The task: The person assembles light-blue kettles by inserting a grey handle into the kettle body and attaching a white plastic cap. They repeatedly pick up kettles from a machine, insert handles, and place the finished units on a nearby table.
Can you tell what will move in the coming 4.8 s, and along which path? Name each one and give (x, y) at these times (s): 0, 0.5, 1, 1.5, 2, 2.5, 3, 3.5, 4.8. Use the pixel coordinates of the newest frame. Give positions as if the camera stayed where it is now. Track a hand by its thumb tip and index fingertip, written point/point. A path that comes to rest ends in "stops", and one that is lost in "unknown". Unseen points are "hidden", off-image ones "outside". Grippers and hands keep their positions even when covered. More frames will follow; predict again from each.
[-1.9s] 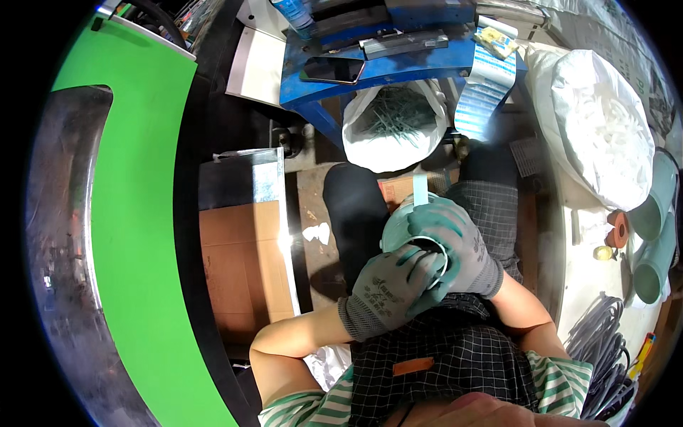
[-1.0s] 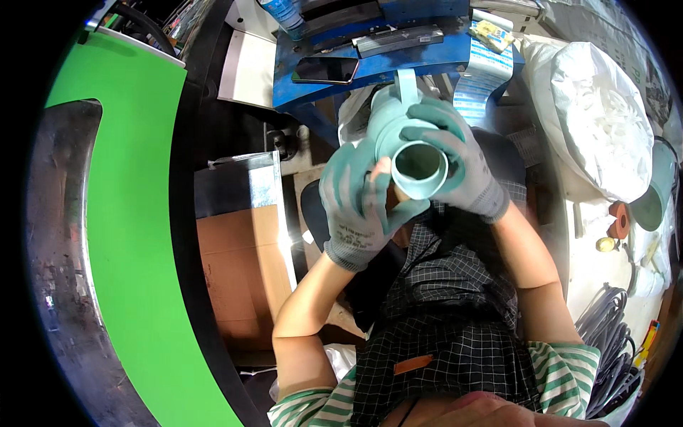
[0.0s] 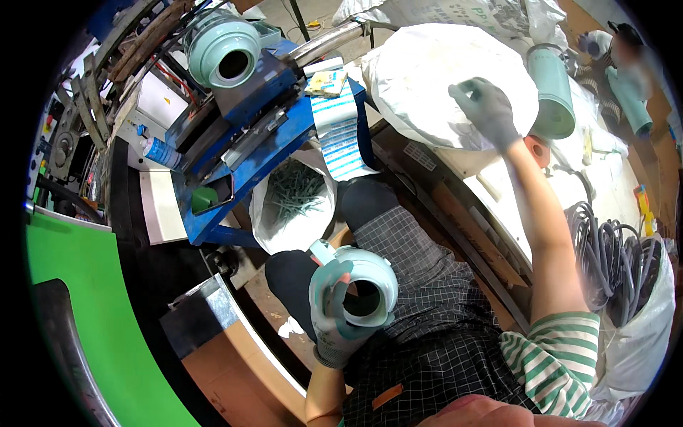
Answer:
light-blue kettle body: (359, 284) (357, 278) (354, 273) (346, 276) (353, 270) (351, 276) (348, 282) stops
left hand: (393, 313)/(348, 272) (376, 294)/(337, 269) (364, 298)/(344, 278) (369, 302)/(327, 274) (332, 276)/(329, 261) (328, 288)/(330, 275) (327, 185)/(306, 162) (323, 155)/(319, 150) (302, 299)/(305, 295)
right hand: (452, 89)/(461, 91) (442, 85)/(446, 84) (365, 291)/(356, 272) (363, 308)/(356, 287) (374, 296)/(358, 293) (364, 284)/(348, 271) (354, 143)/(353, 139) (357, 151)/(352, 146) (436, 324)/(434, 244)

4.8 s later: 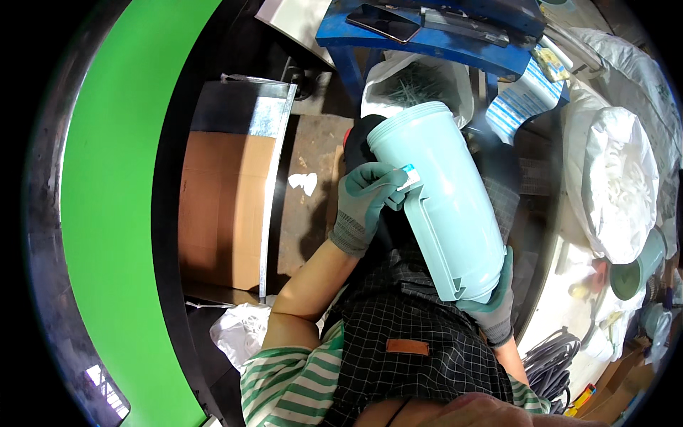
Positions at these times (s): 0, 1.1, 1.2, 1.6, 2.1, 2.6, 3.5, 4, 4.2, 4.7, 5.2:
light-blue kettle body: (443, 203) (450, 198) (453, 196) (589, 178) (643, 101) outside outside stops
light-blue kettle body: outside outside outside outside (515, 96) (436, 235) (462, 237) (477, 238) (478, 233) (454, 230) (467, 256)
grey curved handle: hidden hidden hidden hidden hidden hidden (592, 341) (643, 279) (566, 223) (395, 55) (495, 110)
small blue and white sticker: (409, 177) (421, 168) (423, 161) hidden hidden hidden hidden hidden hidden hidden hidden
left hand: (395, 175)/(397, 174) (405, 154)/(391, 130) (405, 149)/(392, 126) (536, 28)/outside (467, 187)/(459, 174) (417, 263)/(419, 258) (429, 265)/(422, 251) (430, 293)/(455, 256) (452, 221)/(464, 182) (380, 113)/(382, 124) (432, 186)/(442, 194)
right hand: (451, 302)/(509, 247) (466, 306)/(512, 242) (463, 293)/(524, 251) (575, 290)/(577, 256) (657, 201)/(648, 172) outside (571, 336)/(571, 346) (601, 308)/(612, 302) (588, 293)/(597, 276) (446, 265)/(483, 211) (465, 299)/(501, 244)

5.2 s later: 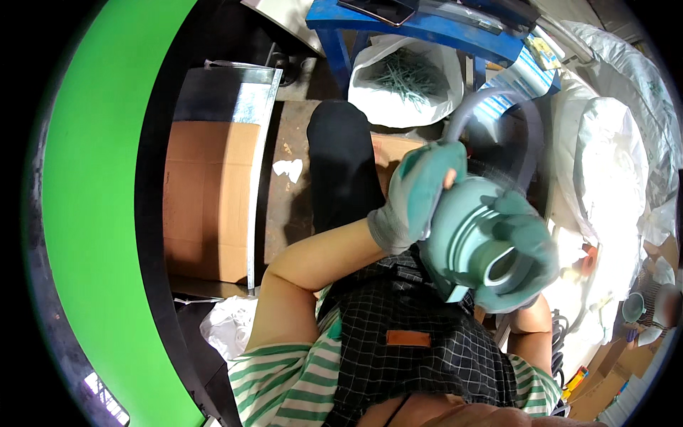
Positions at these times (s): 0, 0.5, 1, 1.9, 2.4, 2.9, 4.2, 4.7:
light-blue kettle body: (475, 235) (460, 226) (445, 229) (432, 201) (639, 262) (604, 304) stops
grey curved handle: (502, 94) (497, 83) (475, 100) (354, 99) (636, 291) hidden hidden hidden
left hand: (440, 165)/(450, 173) (447, 147)/(453, 151) (425, 249)/(417, 188) (352, 245)/(253, 97) (382, 132)/(385, 100) (396, 123)/(392, 115) (396, 154)/(389, 144) (405, 114)/(401, 92)
right hand: (472, 278)/(507, 223) (519, 260)/(539, 183) (492, 187)/(496, 129) (509, 203)/(502, 174) (617, 290)/(623, 295) (488, 191)/(520, 174) (471, 182)/(496, 166) (491, 192)/(510, 175)

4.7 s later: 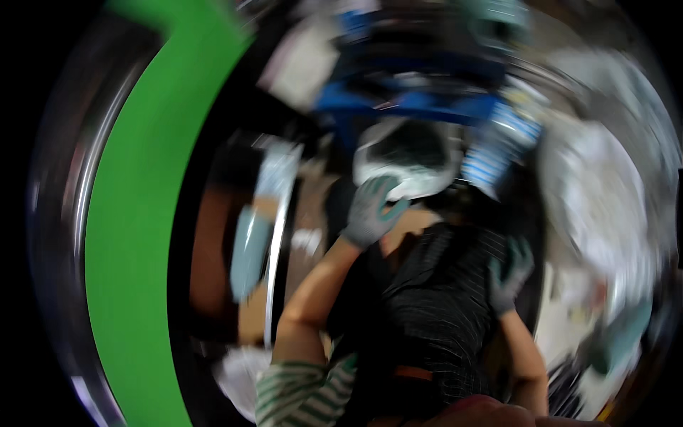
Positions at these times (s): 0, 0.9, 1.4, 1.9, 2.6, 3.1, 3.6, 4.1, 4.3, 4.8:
light-blue kettle body: (250, 252) (226, 249) (251, 231) (443, 270) (441, 243) (440, 253) (429, 247) (429, 258) (455, 195) (483, 246)
left hand: (404, 201)/(397, 181) (241, 261)/(230, 261) (231, 250)/(228, 254) (387, 232)/(397, 215) (405, 254)/(402, 232) (405, 271)/(399, 255) (414, 296)/(417, 279) (411, 317)/(426, 304) (426, 258)/(434, 212) (460, 288)/(468, 233)
right hand: (494, 261)/(511, 240) (496, 256)/(514, 234) (440, 243)/(465, 206) (466, 249)/(417, 248) (390, 268)/(421, 212) (391, 266)/(411, 225) (404, 283)/(414, 244) (419, 305)/(432, 259) (425, 239)/(440, 194) (452, 285)/(493, 220)

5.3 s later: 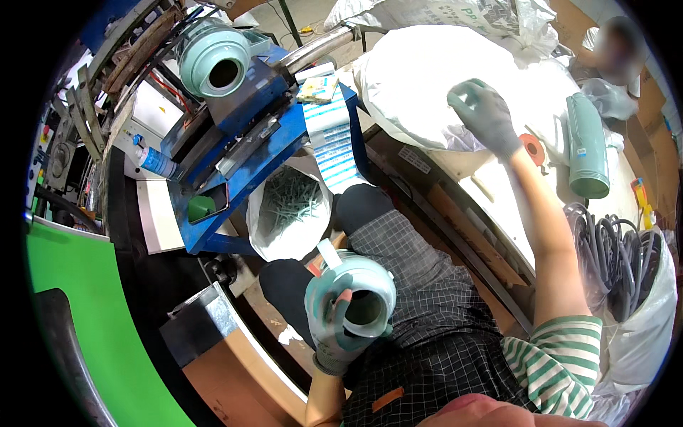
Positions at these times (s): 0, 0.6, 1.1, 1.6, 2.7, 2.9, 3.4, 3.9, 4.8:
light-blue kettle body: (355, 296) (339, 294) (328, 296) (321, 290) (322, 279) (323, 281) (324, 279) (334, 277) (334, 277)
left hand: (392, 319)/(355, 286) (369, 302)/(324, 287) (337, 306)/(317, 300) (333, 309)/(307, 299) (315, 294)/(303, 291) (315, 291)/(305, 290) (312, 288)/(291, 268) (310, 284)/(305, 276) (313, 164)/(308, 154)
right hand: (450, 99)/(455, 93) (419, 107)/(419, 95) (347, 312)/(326, 300) (342, 311)/(323, 299) (347, 304)/(330, 288) (343, 305)/(326, 287) (348, 307)/(332, 292) (349, 153)/(353, 139) (357, 156)/(358, 145)

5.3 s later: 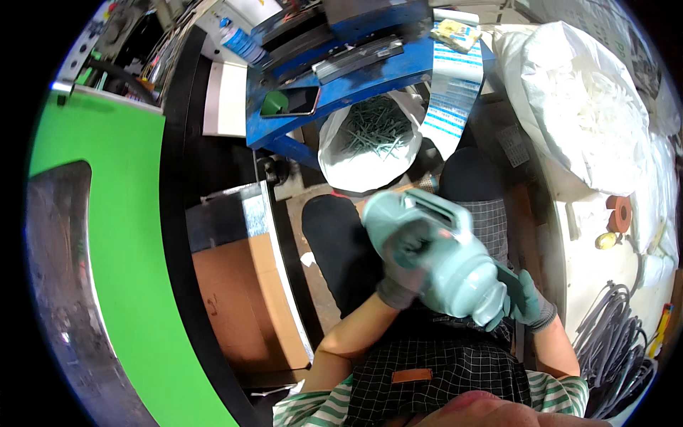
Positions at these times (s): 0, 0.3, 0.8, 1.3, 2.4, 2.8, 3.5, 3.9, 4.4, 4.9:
light-blue kettle body: outside outside outside outside (326, 230) (388, 277) (420, 292) (434, 280) (429, 277) (399, 290)
light-blue kettle body: (435, 254) (410, 249) (381, 259) (385, 255) outside outside (251, 10) stops
grey curved handle: hidden hidden hidden hidden hidden hidden (643, 292) (640, 281) (647, 294) (506, 161)
small blue and white sticker: hidden (451, 279) (347, 240) (363, 206) hidden hidden hidden hidden hidden hidden
left hand: (441, 242)/(443, 233) (430, 279)/(429, 271) (337, 249)/(338, 243) (325, 244)/(307, 232) (327, 257)/(306, 258) (402, 305)/(387, 289) (396, 322)/(391, 319) (410, 328)/(409, 326) (408, 328)/(411, 323) (375, 225)/(317, 175)
right hand: (523, 272)/(484, 261) (483, 336)/(493, 254) (456, 327)/(492, 250) (479, 322)/(488, 244) (573, 56)/(540, 35) outside (581, 232)/(580, 219) (630, 238)/(631, 241) (649, 254)/(646, 259) (564, 259)/(564, 259)

